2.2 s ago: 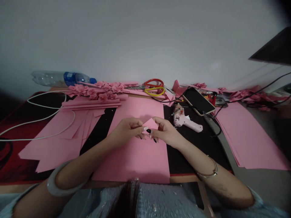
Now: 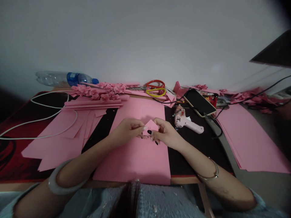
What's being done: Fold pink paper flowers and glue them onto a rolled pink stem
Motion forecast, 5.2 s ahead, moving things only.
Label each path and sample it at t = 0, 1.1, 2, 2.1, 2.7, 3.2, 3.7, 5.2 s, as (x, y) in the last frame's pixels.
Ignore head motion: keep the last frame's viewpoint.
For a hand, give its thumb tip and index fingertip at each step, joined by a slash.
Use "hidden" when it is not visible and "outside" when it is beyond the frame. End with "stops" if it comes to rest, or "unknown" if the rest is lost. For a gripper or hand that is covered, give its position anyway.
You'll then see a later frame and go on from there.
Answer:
left hand: (147, 128)/(146, 134) (151, 124)/(147, 125) (149, 128)/(151, 120) (149, 128)/(151, 120) (149, 126)/(152, 129) (150, 130)/(149, 132) (150, 130)/(149, 133) (149, 129)/(151, 130)
right hand: (148, 132)/(152, 130) (149, 128)/(150, 122) (151, 124)/(152, 129) (152, 124)/(153, 129) (152, 124)/(155, 128) (152, 124)/(155, 128) (151, 125)/(155, 128) (154, 120)/(154, 124)

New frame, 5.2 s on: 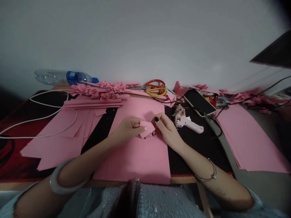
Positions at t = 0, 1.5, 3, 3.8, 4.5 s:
small folded pink paper: (147, 128) (148, 121) (147, 121) (148, 123) (147, 123)
left hand: (149, 129)/(151, 130) (148, 123)/(146, 127) (150, 126)/(145, 129) (151, 130)/(149, 129) (150, 127)/(150, 128)
right hand: (155, 120)/(154, 123) (153, 122)/(155, 123) (150, 128)/(152, 130) (150, 125)/(157, 132) (151, 124)/(158, 131)

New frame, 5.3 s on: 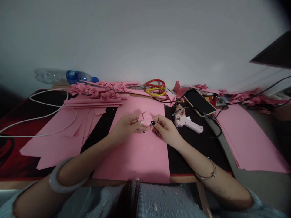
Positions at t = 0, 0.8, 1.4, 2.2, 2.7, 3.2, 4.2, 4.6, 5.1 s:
small folded pink paper: (146, 119) (148, 121) (145, 125) (145, 125) (144, 126) (146, 129) (145, 126) (145, 126) (149, 135)
left hand: (147, 122)/(147, 124) (151, 127)/(152, 123) (150, 129)/(151, 127) (150, 128)/(151, 127) (148, 130)/(149, 133) (153, 135)/(153, 138) (151, 129)/(151, 133) (151, 129)/(151, 133) (153, 138)/(151, 144)
right hand: (152, 122)/(152, 126) (153, 121)/(156, 129) (151, 124)/(157, 131) (154, 123)/(155, 120) (151, 126)/(149, 125) (148, 126)/(150, 131) (158, 120)/(146, 124) (158, 122)/(147, 128) (148, 128)/(155, 134)

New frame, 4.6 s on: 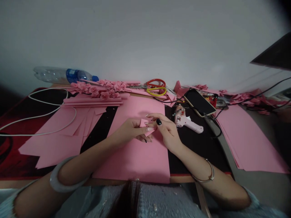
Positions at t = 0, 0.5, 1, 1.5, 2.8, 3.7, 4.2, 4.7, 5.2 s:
small folded pink paper: (145, 125) (150, 135) (149, 135) (146, 125) (149, 122) (146, 125) stops
left hand: (152, 128)/(152, 133) (153, 138)/(151, 144) (153, 139)/(152, 145) (150, 128)/(148, 135) (150, 123)/(151, 122) (148, 125)/(150, 130) (149, 123)/(150, 129) (149, 124)/(150, 126) (149, 127)/(149, 129)
right hand: (158, 121)/(147, 127) (148, 128)/(155, 134) (148, 129)/(155, 137) (156, 122)/(157, 129) (151, 124)/(152, 133) (156, 123)/(146, 119) (153, 125)/(153, 130) (152, 128)/(154, 132) (154, 121)/(155, 123)

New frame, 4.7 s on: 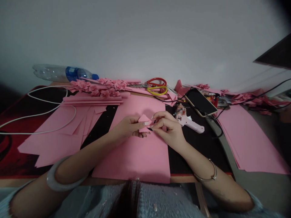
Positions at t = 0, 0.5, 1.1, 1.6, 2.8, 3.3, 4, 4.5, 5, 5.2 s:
small folded pink paper: (145, 123) (146, 124) (146, 125) (146, 126) (147, 123) (149, 122) (152, 123) (152, 127) (154, 123) (154, 123)
left hand: (150, 123)/(151, 125) (150, 126)/(149, 129) (151, 127)/(149, 132) (150, 123)/(151, 130) (150, 127)/(153, 125) (147, 124)/(150, 125) (150, 127)/(152, 130) (153, 131)/(154, 135) (153, 129)/(154, 133) (152, 128)/(153, 132)
right hand: (153, 127)/(154, 131) (155, 121)/(156, 123) (150, 126)/(156, 135) (150, 126)/(157, 135) (153, 120)/(156, 129) (157, 118)/(159, 122) (156, 122)/(155, 119) (155, 122)/(156, 125) (153, 124)/(155, 129) (152, 125)/(154, 129)

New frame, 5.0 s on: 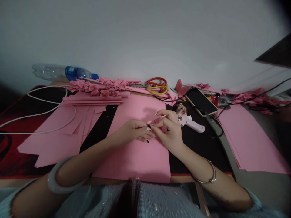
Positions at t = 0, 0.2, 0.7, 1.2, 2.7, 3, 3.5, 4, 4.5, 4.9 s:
left hand: (153, 128)/(154, 133) (153, 128)/(154, 132) (151, 123)/(153, 130) (150, 123)/(152, 128) (151, 130)/(153, 133) (152, 131)/(153, 133) (148, 127)/(150, 132) (148, 129)/(150, 134) (145, 125)/(146, 129) (145, 124)/(146, 129)
right hand: (153, 124)/(155, 129) (152, 124)/(154, 129) (151, 126)/(153, 129) (154, 120)/(159, 115) (150, 122)/(153, 125) (151, 122)/(153, 125) (150, 123)/(153, 126) (150, 126)/(152, 127) (151, 122)/(155, 123) (151, 122)/(156, 123)

